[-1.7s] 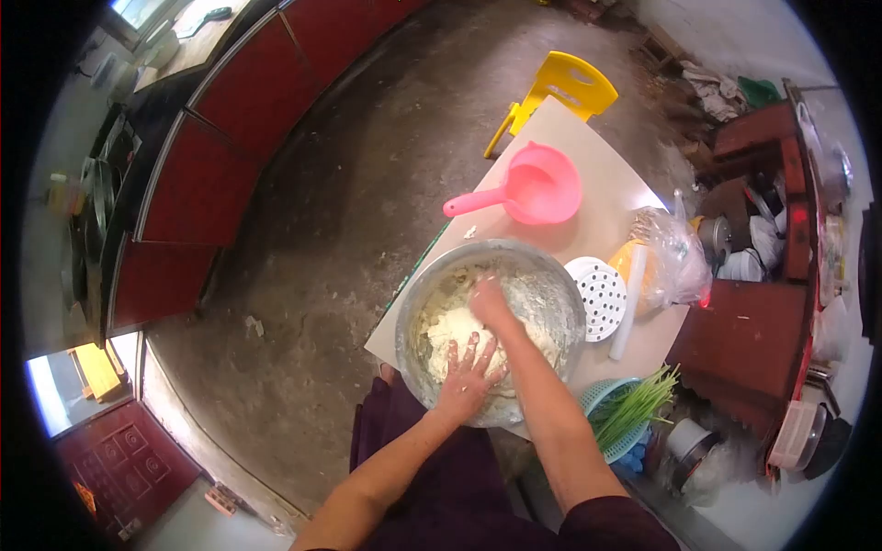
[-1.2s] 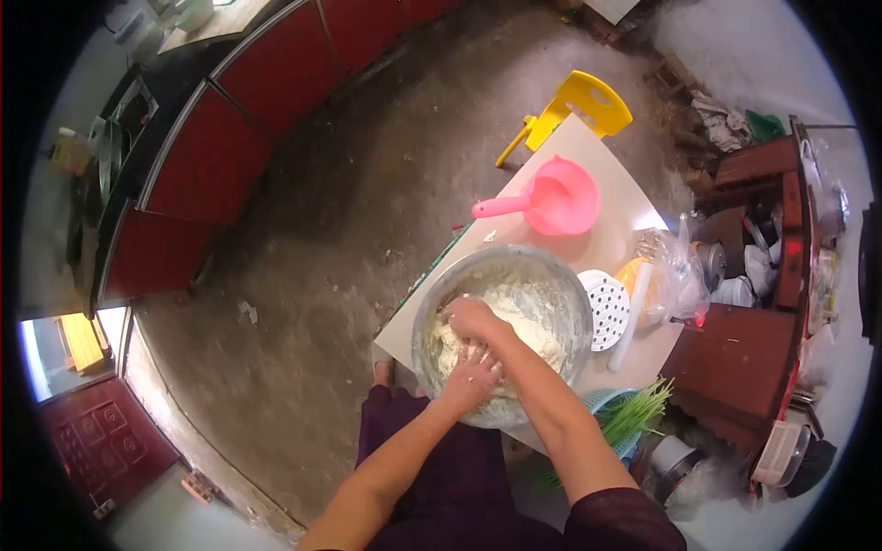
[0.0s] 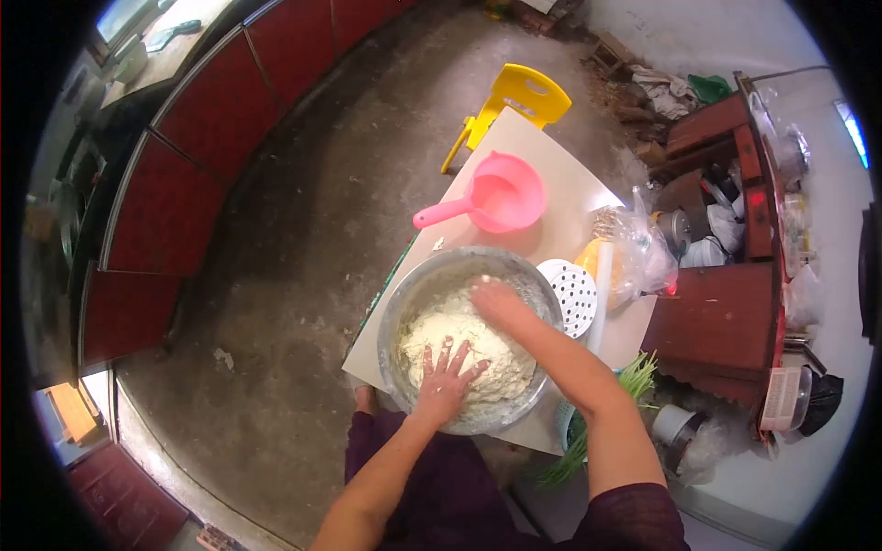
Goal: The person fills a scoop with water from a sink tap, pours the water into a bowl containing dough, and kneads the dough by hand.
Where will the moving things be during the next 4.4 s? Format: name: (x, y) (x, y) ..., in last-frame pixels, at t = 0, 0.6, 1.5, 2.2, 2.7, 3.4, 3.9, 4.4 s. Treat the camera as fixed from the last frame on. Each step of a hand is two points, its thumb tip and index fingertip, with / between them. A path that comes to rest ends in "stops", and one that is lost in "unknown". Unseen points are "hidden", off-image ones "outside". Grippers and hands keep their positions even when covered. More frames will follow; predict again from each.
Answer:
pale dough lump: (462, 353) (479, 348) (490, 321) (493, 341) stops
large metal mixing bowl: (470, 339) (474, 339) (475, 322) (458, 342) (465, 345) (472, 349) stops
left hand: (463, 384)/(486, 363) (455, 411)/(477, 375) (468, 350)/(494, 308) (479, 369)/(482, 326) (480, 363)/(477, 324) (484, 368)/(476, 325) (479, 365)/(472, 325) (478, 366)/(467, 324)
right hand: (481, 302)/(475, 297) (493, 412)/(514, 374) (497, 398)/(505, 372) (432, 400)/(435, 392) (487, 401)/(486, 392) (437, 415)/(437, 405) (472, 410)/(479, 397) (480, 407)/(484, 388)

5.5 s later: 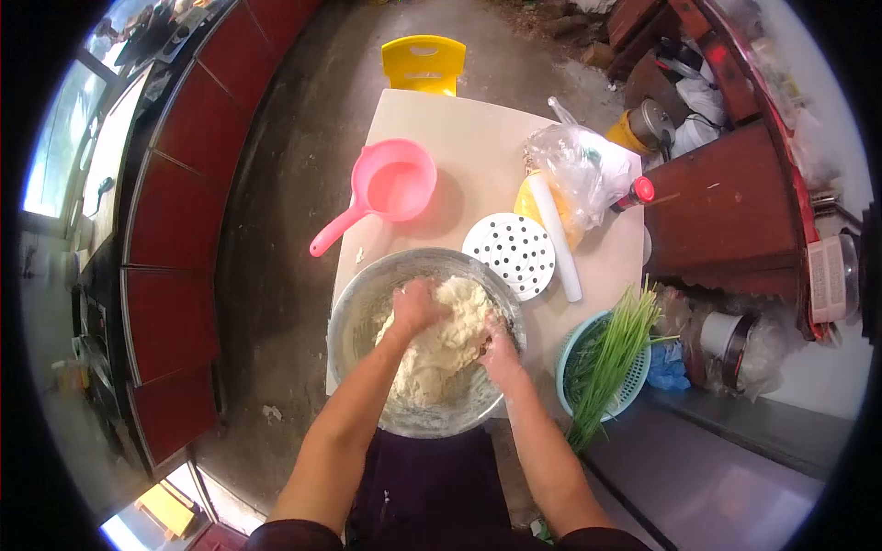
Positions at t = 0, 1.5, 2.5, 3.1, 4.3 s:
pale dough lump: (438, 335) (412, 346) (425, 369) (428, 358) (425, 347)
left hand: (450, 315)/(438, 290) (403, 377)/(404, 364) (466, 392)/(446, 360) (389, 393)/(382, 369) (402, 383)/(399, 379)
right hand: (487, 320)/(485, 313) (428, 385)/(435, 352) (497, 351)/(475, 349) (473, 382)/(490, 354) (431, 325)/(430, 307)

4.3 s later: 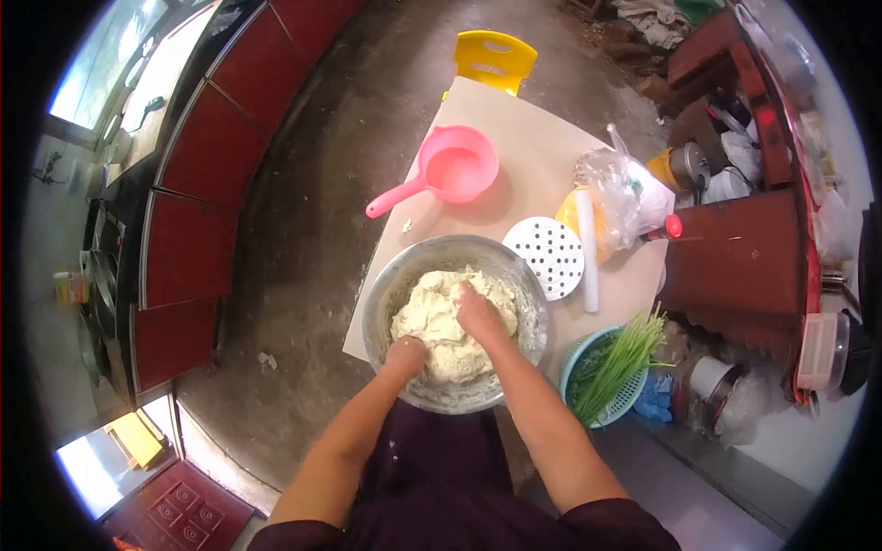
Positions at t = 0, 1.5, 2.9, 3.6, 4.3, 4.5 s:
left hand: (422, 354)/(420, 349) (448, 309)/(444, 277) (476, 383)/(482, 369) (460, 350)/(457, 337) (473, 346)/(461, 321) (440, 337)/(428, 311)
right hand: (465, 304)/(466, 288) (479, 326)/(491, 296) (466, 352)/(459, 350) (475, 324)/(455, 325) (468, 316)/(449, 311) (466, 330)/(445, 322)

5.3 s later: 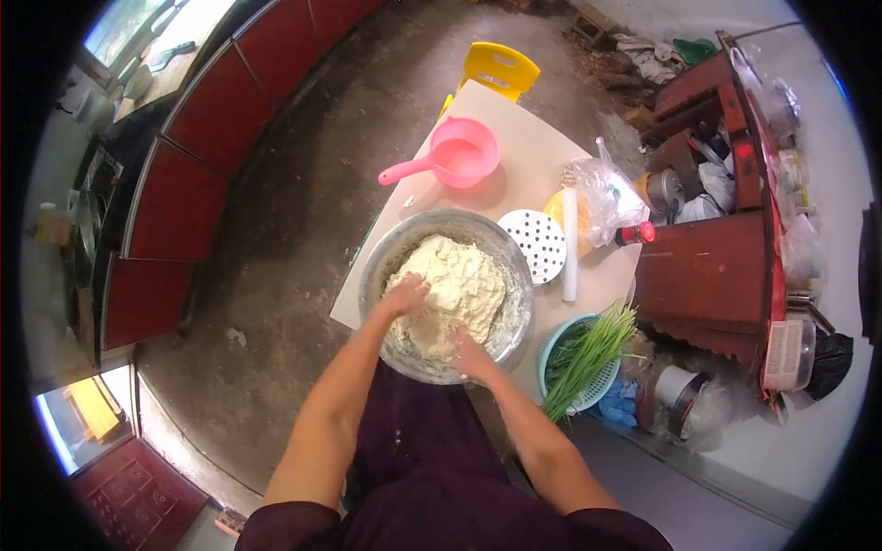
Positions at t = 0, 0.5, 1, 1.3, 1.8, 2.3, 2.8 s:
left hand: (421, 293)/(416, 275) (468, 295)/(462, 289) (464, 300)/(450, 288) (471, 332)/(464, 299) (460, 296)/(453, 287) (462, 285)/(453, 277) (344, 354)/(356, 356)
right hand: (451, 358)/(450, 340) (468, 301)/(476, 285) (452, 295)/(451, 287) (459, 295)/(459, 286) (460, 292)/(449, 281) (468, 302)/(447, 294) (458, 309)/(458, 301)

